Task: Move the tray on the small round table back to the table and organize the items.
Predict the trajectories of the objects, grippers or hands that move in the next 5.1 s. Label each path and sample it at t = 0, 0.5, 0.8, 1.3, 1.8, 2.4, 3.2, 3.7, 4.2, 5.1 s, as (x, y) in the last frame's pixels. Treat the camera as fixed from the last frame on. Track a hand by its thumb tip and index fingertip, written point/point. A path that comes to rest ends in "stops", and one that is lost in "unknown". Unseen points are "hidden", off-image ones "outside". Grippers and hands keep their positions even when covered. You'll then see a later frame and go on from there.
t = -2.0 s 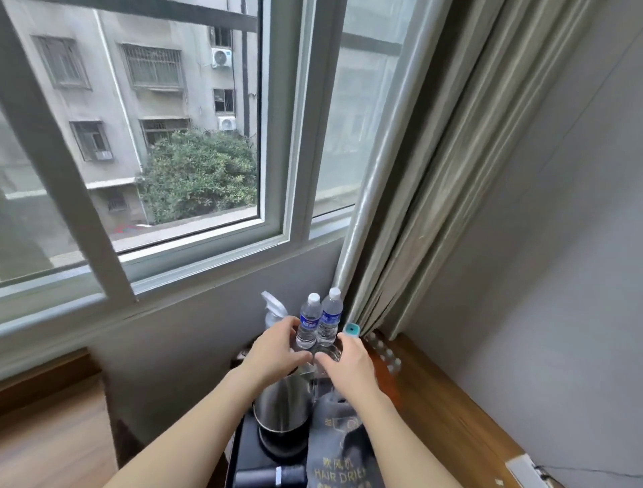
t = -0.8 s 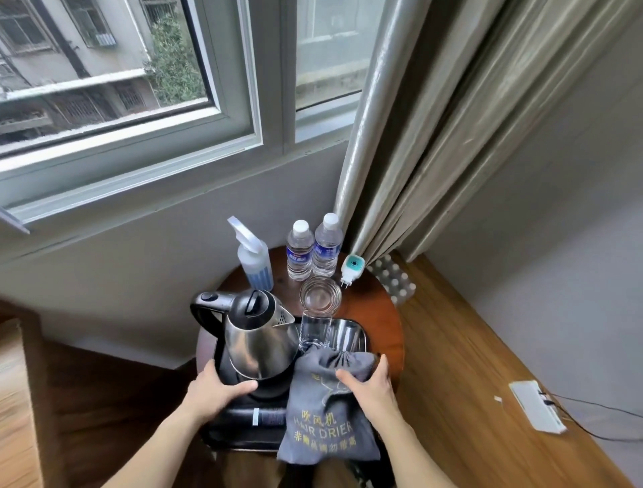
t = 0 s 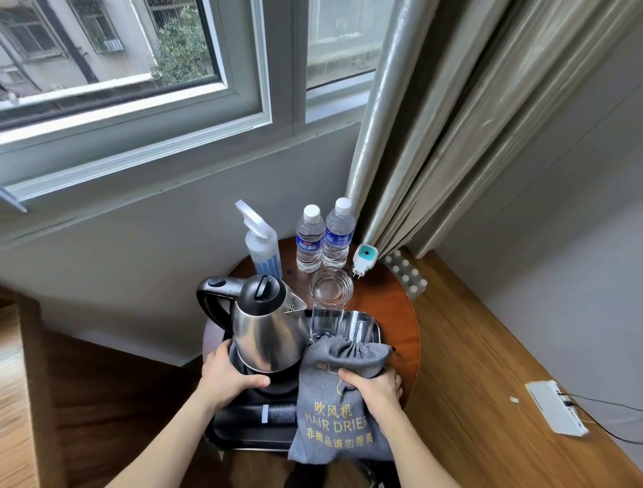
black tray: (293, 384) (291, 379) (273, 378) (154, 388) outside outside hidden hidden hidden hidden
steel electric kettle: (268, 325) (266, 316) (237, 311) (47, 296) outside hidden hidden hidden hidden hidden
gray hair dryer bag: (340, 400) (338, 400) (326, 409) (202, 421) outside hidden hidden hidden hidden hidden
black remote control: (259, 414) (252, 411) (225, 425) (54, 478) outside hidden hidden hidden hidden hidden
clear drinking glass: (358, 327) (358, 326) (348, 325) (198, 305) outside hidden hidden hidden hidden hidden
clear drinking glass: (327, 323) (326, 319) (310, 311) (158, 291) outside hidden hidden hidden hidden hidden
left hand: (272, 384)/(235, 344) (264, 382)/(229, 334) (228, 399)/(187, 334) (27, 450)/outside outside unknown
right hand: (338, 370)/(386, 371) (338, 368)/(387, 370) (325, 370)/(383, 368) (187, 376)/(273, 340) outside/(56, 382) unknown

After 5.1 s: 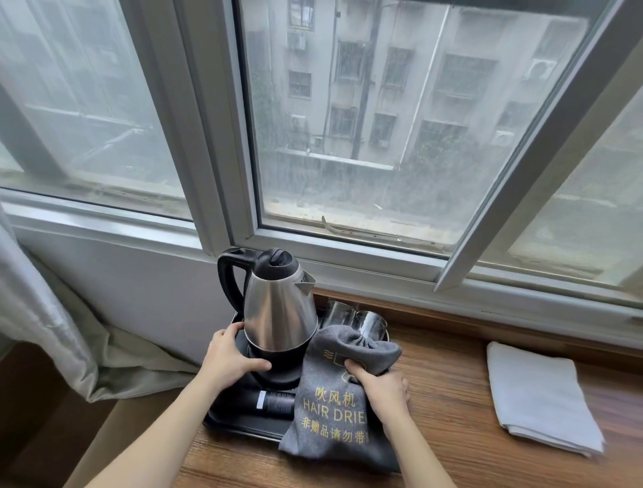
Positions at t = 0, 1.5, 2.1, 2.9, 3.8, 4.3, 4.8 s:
steel electric kettle: (279, 305) (278, 300) (283, 318) (283, 328) stops
gray hair dryer bag: (340, 398) (339, 399) (339, 399) (339, 399) (339, 399) (350, 416) (351, 404)
left hand: (272, 368)/(245, 325) (284, 332)/(248, 276) (290, 354)/(253, 287) (284, 370)/(248, 300) (256, 404)/(254, 380) (373, 374)/(376, 351) (376, 321)/(376, 304)
right hand: (344, 357)/(379, 374) (265, 323)/(310, 288) (274, 348)/(313, 315) (274, 366)/(310, 320) (294, 397)/(285, 393) (371, 343)/(372, 336) (386, 337)/(394, 327)

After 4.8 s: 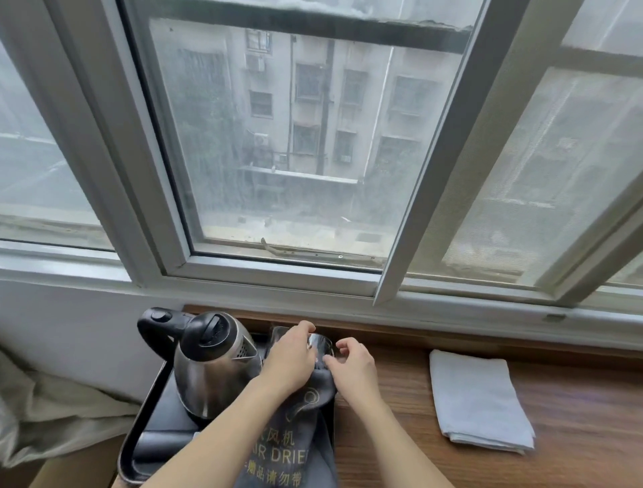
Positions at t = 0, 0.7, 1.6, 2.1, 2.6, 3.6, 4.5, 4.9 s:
clear drinking glass: (320, 348) (314, 346) (318, 344) (329, 343) (316, 345) (308, 351) stops
clear drinking glass: (281, 338) (281, 338) (281, 338) (281, 338) (281, 338) (281, 338) (274, 337) (289, 327)
left hand: (313, 343)/(314, 325) (308, 371)/(303, 337) (321, 362)/(307, 319) (323, 350)/(315, 336) (306, 358)/(307, 332) (293, 382)/(272, 345) (293, 385)/(271, 346) (298, 362)/(267, 333)
right hand: (324, 358)/(334, 346) (294, 361)/(327, 355) (317, 353)/(326, 330) (317, 373)/(327, 335) (305, 367)/(316, 342) (280, 338)/(304, 318) (264, 336)/(297, 318) (284, 316)/(311, 313)

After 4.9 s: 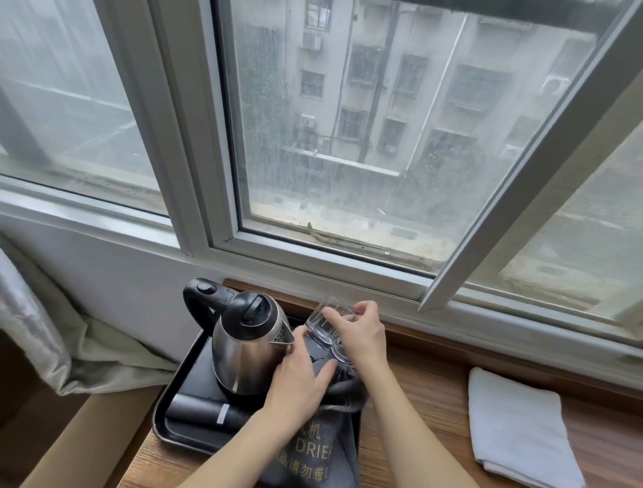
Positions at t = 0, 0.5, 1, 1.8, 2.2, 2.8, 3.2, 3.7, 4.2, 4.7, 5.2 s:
gray hair dryer bag: (316, 431) (316, 431) (316, 431) (316, 431) (316, 431) (316, 431) (316, 431) (316, 431) (311, 439) (321, 414) (326, 412)
clear drinking glass: (329, 319) (342, 311) (329, 307) (318, 329) (317, 332) (319, 331) (315, 332) (315, 332) (315, 332) hidden hidden
left hand: (336, 357)/(307, 321) (344, 342)/(326, 304) (333, 324)/(338, 286) (315, 348)/(321, 316) (316, 351)/(321, 316) (330, 352)/(332, 307) (342, 344)/(347, 303) (329, 388)/(336, 350) (320, 359)/(327, 341) (318, 335)/(330, 318) (317, 403)/(320, 372)
right hand: (325, 308)/(352, 308) (349, 304)/(361, 305) (344, 317)/(358, 305) (334, 354)/(350, 321) (335, 354)/(352, 322) (334, 353)/(353, 318) (334, 350)/(354, 317) (342, 374)/(374, 349) (369, 393)/(368, 373) (371, 344)/(373, 330) (340, 385)/(362, 352)

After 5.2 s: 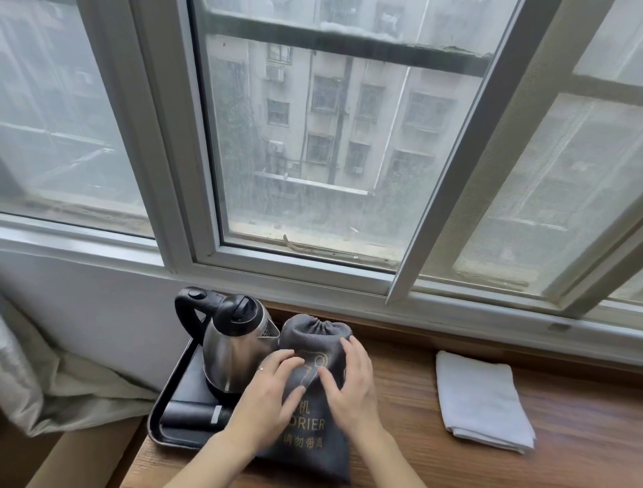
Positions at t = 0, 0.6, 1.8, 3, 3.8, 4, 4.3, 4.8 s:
left hand: (303, 386)/(303, 361) (296, 442)/(285, 374) (229, 439)/(215, 388) (169, 415)/(187, 393) (174, 431)/(189, 403) (176, 436)/(192, 403) (178, 434)/(194, 401) (192, 427)/(174, 363)
right hand: (321, 368)/(339, 340) (283, 454)/(329, 379) (248, 448)/(268, 391) (241, 422)/(243, 400) (230, 433)/(240, 405) (232, 438)/(240, 408) (231, 437)/(240, 408) (277, 400)/(330, 362)

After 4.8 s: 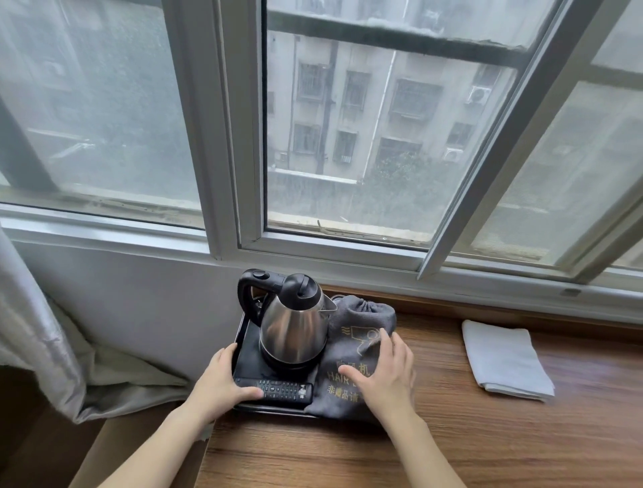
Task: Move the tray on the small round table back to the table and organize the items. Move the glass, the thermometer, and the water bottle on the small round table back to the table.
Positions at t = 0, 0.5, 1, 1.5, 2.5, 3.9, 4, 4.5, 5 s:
black remote control: (275, 390) (281, 390) (289, 389) (294, 395) (294, 395) hidden hidden hidden hidden
left hand: (266, 391)/(236, 340) (280, 390)/(244, 338) (286, 391)/(252, 338) (310, 373)/(281, 347) (489, 406)/(482, 373) outside outside outside outside
right hand: (341, 363)/(380, 330) (346, 379)/(385, 348) (353, 379)/(392, 347) (355, 376)/(392, 343) (500, 398)/(507, 377) outside outside outside outside

